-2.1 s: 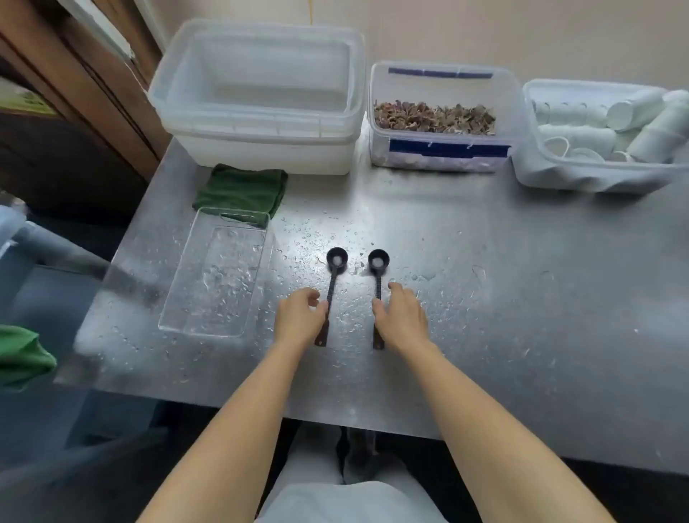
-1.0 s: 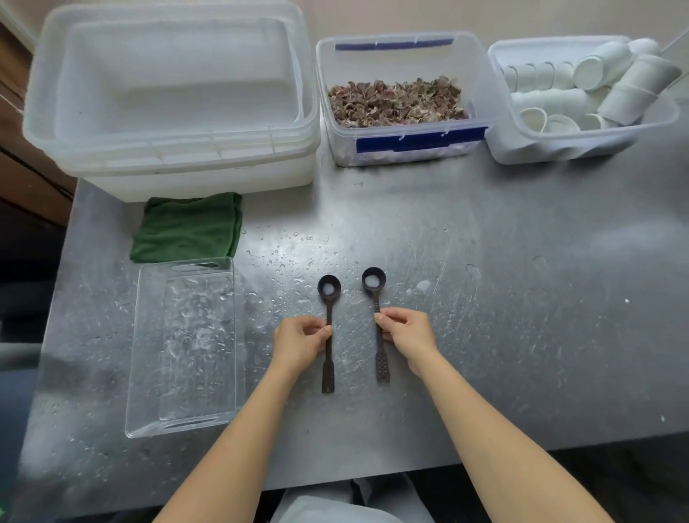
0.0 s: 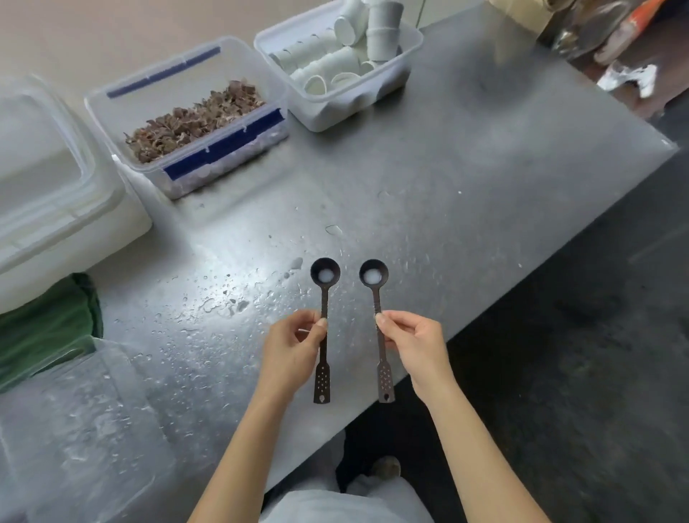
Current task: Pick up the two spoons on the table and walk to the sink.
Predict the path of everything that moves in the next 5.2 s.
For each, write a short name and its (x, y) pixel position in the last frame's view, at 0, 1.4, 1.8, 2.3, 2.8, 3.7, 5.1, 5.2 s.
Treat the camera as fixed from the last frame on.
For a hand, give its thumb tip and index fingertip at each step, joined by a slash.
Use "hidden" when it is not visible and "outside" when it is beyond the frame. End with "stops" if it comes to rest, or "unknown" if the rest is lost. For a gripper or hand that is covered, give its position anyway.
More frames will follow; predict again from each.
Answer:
dark brown long-handled spoon: (324, 328) outside outside outside outside hidden hidden hidden
dark brown long-handled spoon: (380, 329) outside outside outside outside hidden hidden hidden
left hand: (324, 318)/(327, 324) outside outside outside outside unknown
right hand: (379, 317)/(376, 313) outside outside outside outside unknown

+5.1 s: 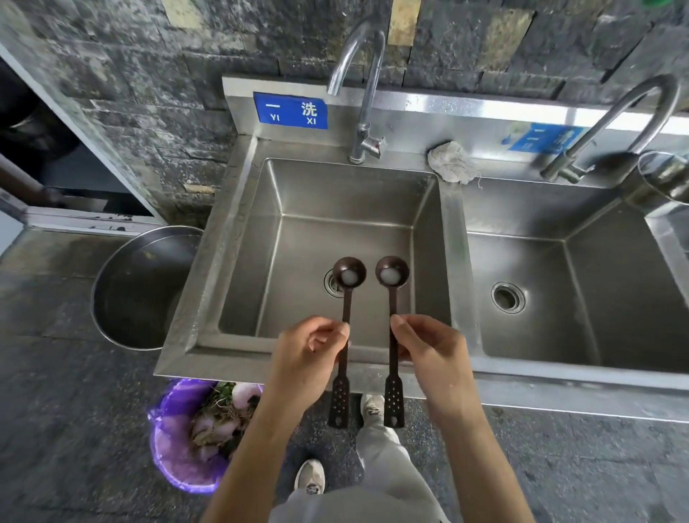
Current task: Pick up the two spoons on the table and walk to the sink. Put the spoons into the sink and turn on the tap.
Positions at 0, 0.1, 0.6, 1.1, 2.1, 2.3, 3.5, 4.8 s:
dark brown long-handled spoon: (344, 340) (351, 325) (350, 272) (304, 249) (288, 244) (288, 242) (284, 236) (285, 235)
dark brown long-handled spoon: (393, 340) (403, 313) (398, 226) (329, 225) (304, 233) stops
left hand: (345, 327)/(349, 333) (353, 310)/(358, 317) (352, 254)/(357, 259) (301, 237)/(305, 240) (289, 240)/(286, 237) (288, 239)/(284, 236) (290, 242)/(284, 235) (364, 129)/(357, 120)
right hand: (394, 318)/(387, 327) (398, 298)/(392, 306) (388, 234)/(385, 238) (334, 233)/(331, 236) (311, 238)/(309, 240) (312, 237)/(310, 238) (338, 234)/(342, 234) (370, 139)/(376, 140)

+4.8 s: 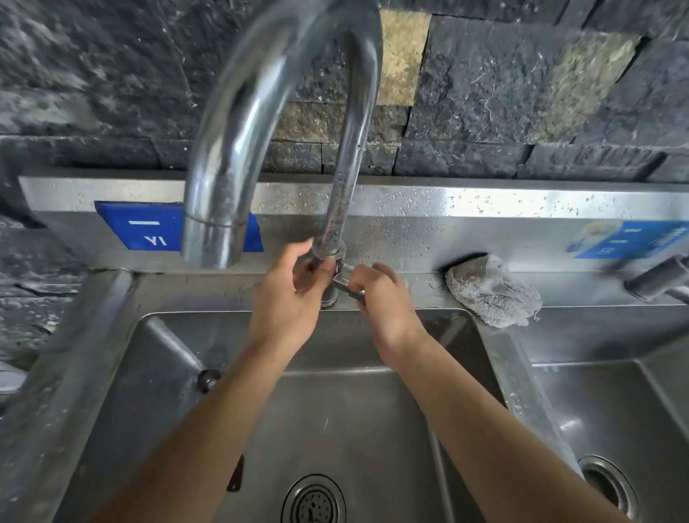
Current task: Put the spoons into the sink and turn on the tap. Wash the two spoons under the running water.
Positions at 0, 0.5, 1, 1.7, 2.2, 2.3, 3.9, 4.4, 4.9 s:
dark brown long-handled spoon: (236, 466) (236, 466) (236, 466) (236, 466) (236, 425) (236, 426) outside outside outside
left hand: (334, 262)/(318, 241) (331, 260)/(319, 243) (329, 261)/(319, 241) (240, 431)/(241, 429) (228, 446)/(238, 428) (229, 445)/(239, 428) unknown
right hand: (349, 284)/(359, 274) (358, 294)/(376, 276) (347, 281)/(358, 275) (255, 440)/(251, 437) (237, 430)/(242, 434) (241, 431)/(243, 434) outside outside outside

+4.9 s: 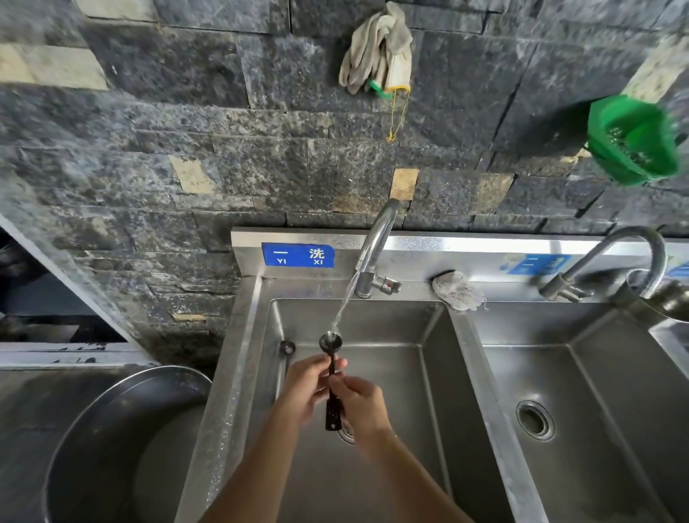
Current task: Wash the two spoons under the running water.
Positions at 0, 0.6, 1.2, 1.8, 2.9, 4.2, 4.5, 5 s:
dark brown long-handled spoon: (333, 381) (337, 385) (328, 365) (337, 273) (338, 395) (327, 398) (324, 352) (326, 261)
left hand: (328, 364)/(334, 361) (330, 361)/(332, 359) (331, 354)/(331, 347) (343, 277)/(342, 269) (334, 381)/(330, 372) (327, 382)/(332, 377) (329, 342)/(332, 338) (332, 258)/(335, 254)
right hand: (332, 382)/(325, 390) (330, 401)/(323, 401) (326, 413)/(315, 407) (337, 335)/(332, 330) (339, 448)/(328, 452) (324, 452)/(331, 459) (325, 410)/(326, 414) (333, 321)/(329, 322)

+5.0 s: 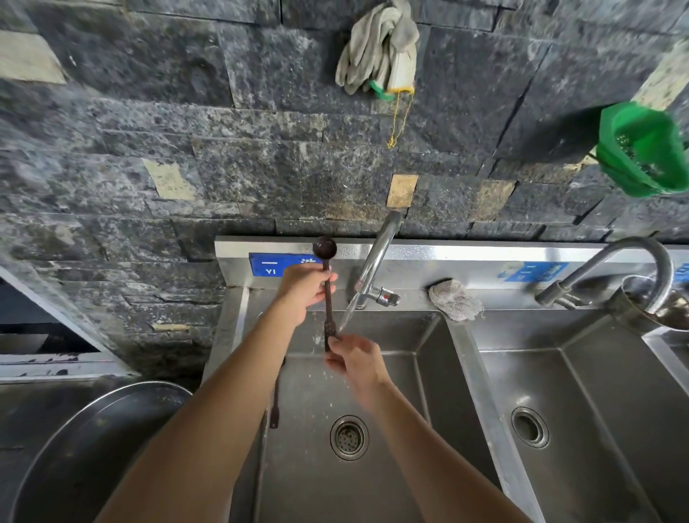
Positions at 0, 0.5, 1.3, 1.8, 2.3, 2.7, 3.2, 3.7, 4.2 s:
dark brown long-handled spoon: (328, 294) (334, 354) (335, 418) (329, 342) (329, 319) (383, 357) (508, 355) (546, 360) (513, 378)
left hand: (327, 275)/(331, 270) (335, 329)/(339, 324) (337, 386)/(338, 386) (332, 318)/(337, 318) (323, 307)/(326, 301) (375, 346)/(379, 341) (503, 347)/(508, 342) (552, 359)/(559, 364) (516, 374)/(520, 374)
right hand: (330, 344)/(325, 344) (339, 389)/(322, 393) (335, 466)/(339, 473) (332, 402)/(328, 394) (342, 359)/(344, 356) (400, 391)/(397, 377) (512, 380)/(516, 368) (552, 377)/(550, 369) (517, 378)/(510, 375)

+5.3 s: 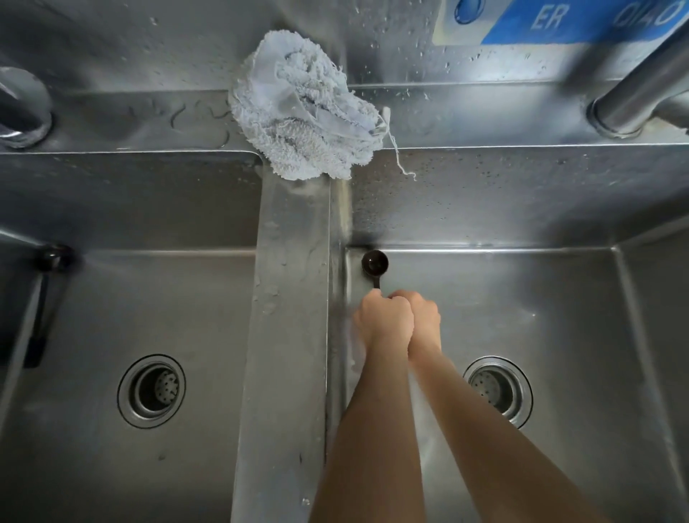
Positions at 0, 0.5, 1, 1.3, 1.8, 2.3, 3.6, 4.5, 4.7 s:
dark brown long-handled spoon: (45, 305) (45, 305) (45, 305) (45, 305) (45, 305) (43, 310) outside outside outside
dark brown long-handled spoon: (378, 297) (364, 331) hidden hidden hidden hidden hidden hidden hidden
left hand: (388, 310)/(391, 305) (459, 260)/(447, 219) unknown
right hand: (390, 315)/(389, 320) (426, 280)/(426, 268) outside outside outside (26, 304)/(44, 299) unknown

